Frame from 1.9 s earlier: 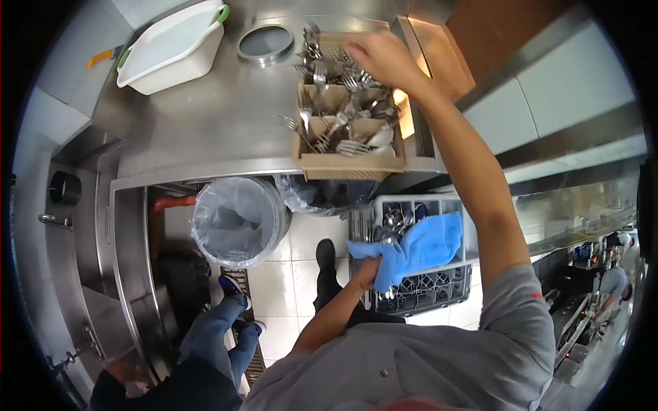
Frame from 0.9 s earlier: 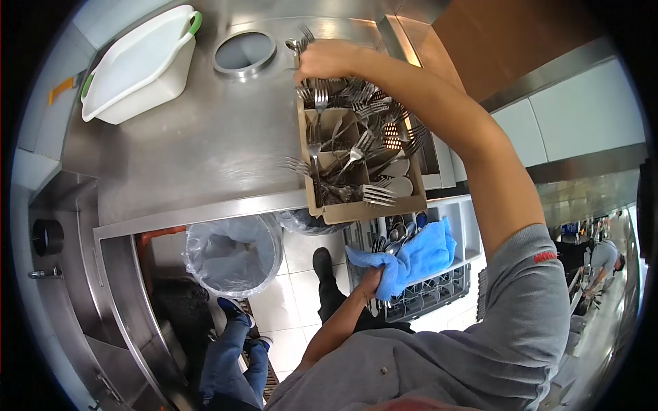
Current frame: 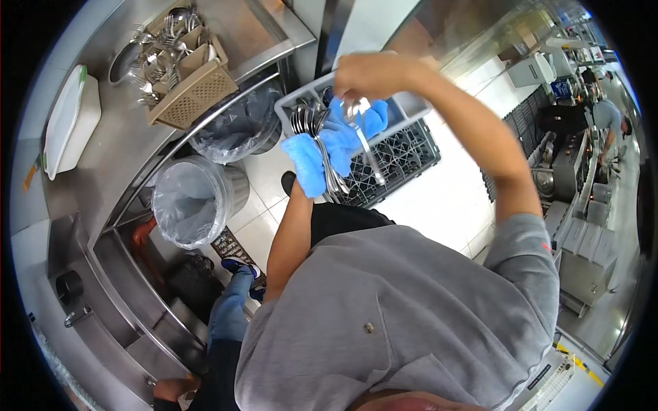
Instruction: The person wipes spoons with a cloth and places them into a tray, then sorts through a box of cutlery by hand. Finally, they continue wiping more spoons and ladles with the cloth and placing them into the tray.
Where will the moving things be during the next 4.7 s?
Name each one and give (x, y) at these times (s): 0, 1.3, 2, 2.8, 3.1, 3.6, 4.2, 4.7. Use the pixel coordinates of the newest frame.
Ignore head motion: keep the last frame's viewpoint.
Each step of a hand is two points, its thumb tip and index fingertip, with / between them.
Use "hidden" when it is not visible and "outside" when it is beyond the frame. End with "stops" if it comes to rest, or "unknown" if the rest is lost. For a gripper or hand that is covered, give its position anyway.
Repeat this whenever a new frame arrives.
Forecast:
blue cloth: (334, 142) (332, 160) (336, 163) (323, 172) (325, 140) (309, 147) (325, 149) (359, 188)
bunch of metal spoons: (307, 123) (297, 149) (300, 154) (285, 155) (293, 153) (305, 151) (309, 151) (330, 162)
small steel ladle: hidden (292, 113) (309, 162) hidden hidden hidden hidden (354, 167)
small steel ladle: (355, 108) (315, 147) hidden hidden hidden hidden hidden hidden
slender small spoon: hidden hidden hidden hidden hidden (124, 46) (209, 54) (375, 118)
left hand: (310, 133)/(326, 132) (303, 148)/(311, 139) (303, 163)/(301, 150) (300, 163)/(291, 150) (311, 176)/(321, 164) (301, 169)/(314, 160) (305, 168)/(313, 160) (344, 173)/(345, 160)
right hand: (349, 93)/(360, 90) (303, 89)/(290, 85) (346, 83)/(321, 82) (284, 158)/(268, 145) (278, 170)/(273, 170) (120, 37)/(125, 32) unknown

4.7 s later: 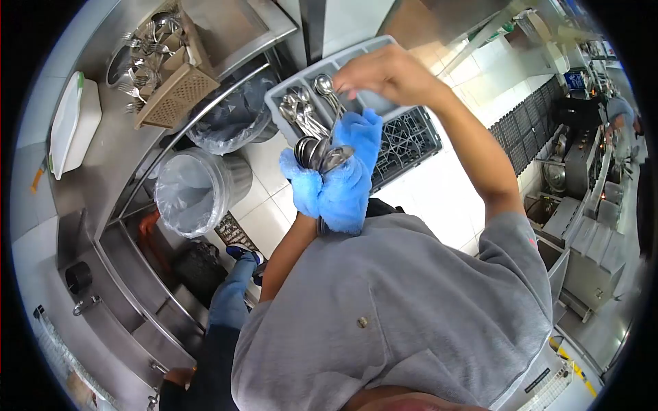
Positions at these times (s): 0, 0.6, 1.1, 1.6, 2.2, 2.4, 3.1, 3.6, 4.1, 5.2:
blue cloth: (342, 180) (361, 196) (362, 200) (358, 181) (352, 159) (367, 160) (357, 175) (352, 187) (382, 166) (391, 153)
bunch of metal spoons: (311, 153) (329, 161) (281, 194) (313, 160) (327, 141) (345, 141) (341, 155) (335, 169) (359, 152) (365, 140)
small steel ladle: (337, 158) (384, 179) (363, 202) (364, 166) (364, 141) hidden hidden hidden (412, 139) (416, 108)
left hand: (325, 164)/(328, 151) (342, 168)/(341, 152) (290, 200)/(283, 174) (332, 176)/(329, 158) (343, 161)/(343, 152) (360, 161)/(360, 154) (357, 178)/(353, 168) (350, 188)/(350, 180) (377, 170)/(376, 164) (385, 157)/(383, 153)
right hand: (354, 80)/(341, 77) (365, 139)/(340, 143) (407, 186)/(396, 180) (353, 159)/(345, 144) (375, 136)/(380, 126) (383, 137)/(383, 126) (367, 144)/(364, 138) (358, 162)/(352, 152) (396, 133)/(395, 129) (399, 120)/(394, 117)

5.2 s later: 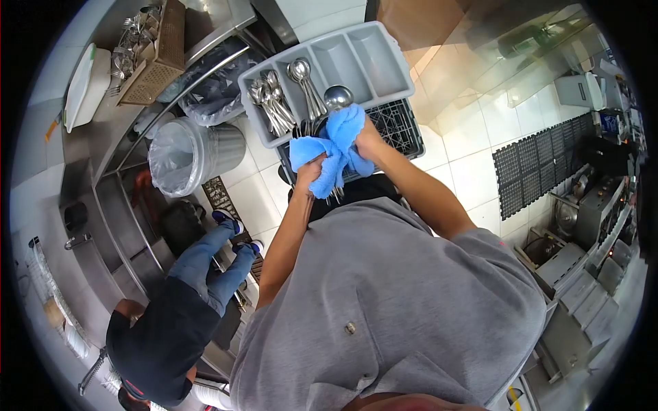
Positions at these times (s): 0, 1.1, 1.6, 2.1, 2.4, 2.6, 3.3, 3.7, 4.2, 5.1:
blue cloth: (332, 148) (329, 138) (335, 143) (342, 148) (329, 141) (331, 144) (326, 158) (329, 150) (354, 144) (375, 107)
bunch of metal spoons: (307, 130) (322, 124) (309, 125) (315, 131) (304, 128) (312, 129) (312, 138) (312, 136) (344, 127) (354, 81)
small steel ladle: (337, 99) (342, 70) (342, 70) (342, 70) (342, 70) hidden hidden hidden hidden hidden
small steel ladle: hidden (325, 122) (345, 96) (353, 74) (336, 62) stops
left hand: (326, 151)/(328, 147) (326, 151)/(321, 140) (333, 145)/(332, 140) (331, 148)/(331, 145) (309, 146)/(322, 143) (315, 152)/(327, 148) (324, 159)/(324, 154) (323, 162)/(325, 156) (345, 151)/(350, 147) (361, 98)/(367, 100)
right hand: (345, 112)/(340, 109) (351, 120)/(350, 115) (350, 105)/(348, 100) (343, 108)/(339, 106) (341, 115)/(342, 102) (333, 124)/(329, 113) (332, 133)/(331, 128) (336, 122)/(335, 116) (370, 111)/(367, 106) (388, 81)/(388, 78)

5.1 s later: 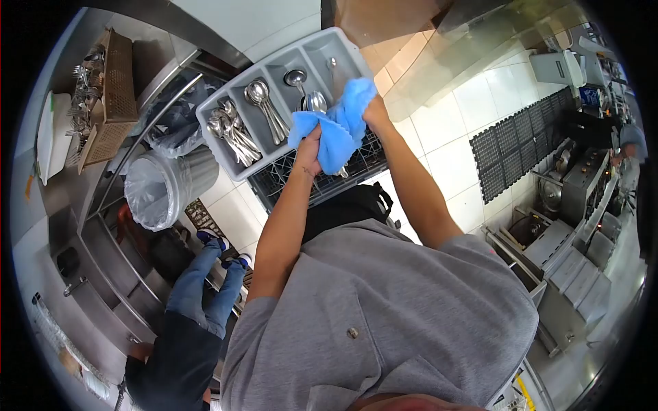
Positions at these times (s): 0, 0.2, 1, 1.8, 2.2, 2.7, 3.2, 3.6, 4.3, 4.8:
blue cloth: (339, 128) (337, 142) (268, 182) (262, 177) (265, 197) (261, 191) (255, 200) (244, 198) (242, 199) (245, 191)
bunch of metal spoons: (314, 104) (324, 119) (244, 170) (227, 168) (231, 191) (204, 197) (238, 188) (223, 181) (222, 180) (226, 174)
metal tablespoon: hidden hidden (246, 167) (234, 114) (214, 131) hidden hidden hidden hidden hidden
metal tablespoon: hidden hidden hidden (228, 163) (236, 180) (210, 184) (220, 159) (229, 142) hidden hidden
left hand: (323, 123)/(330, 122) (324, 137)/(332, 137) (262, 195)/(265, 187) (241, 183)/(251, 176) (239, 218)/(248, 209) (220, 229)/(223, 215) (250, 212)/(257, 205) (233, 197)/(239, 190) (235, 201)/(243, 192) (238, 201)/(240, 193)
right hand: (351, 98)/(351, 92) (351, 119)/(346, 112) (268, 144)/(266, 137) (255, 145)/(254, 137) (268, 184)/(267, 185) (266, 183)/(259, 175) (255, 160)/(255, 154) (233, 167)/(231, 165) (237, 182)/(228, 172) (251, 162)/(245, 155)

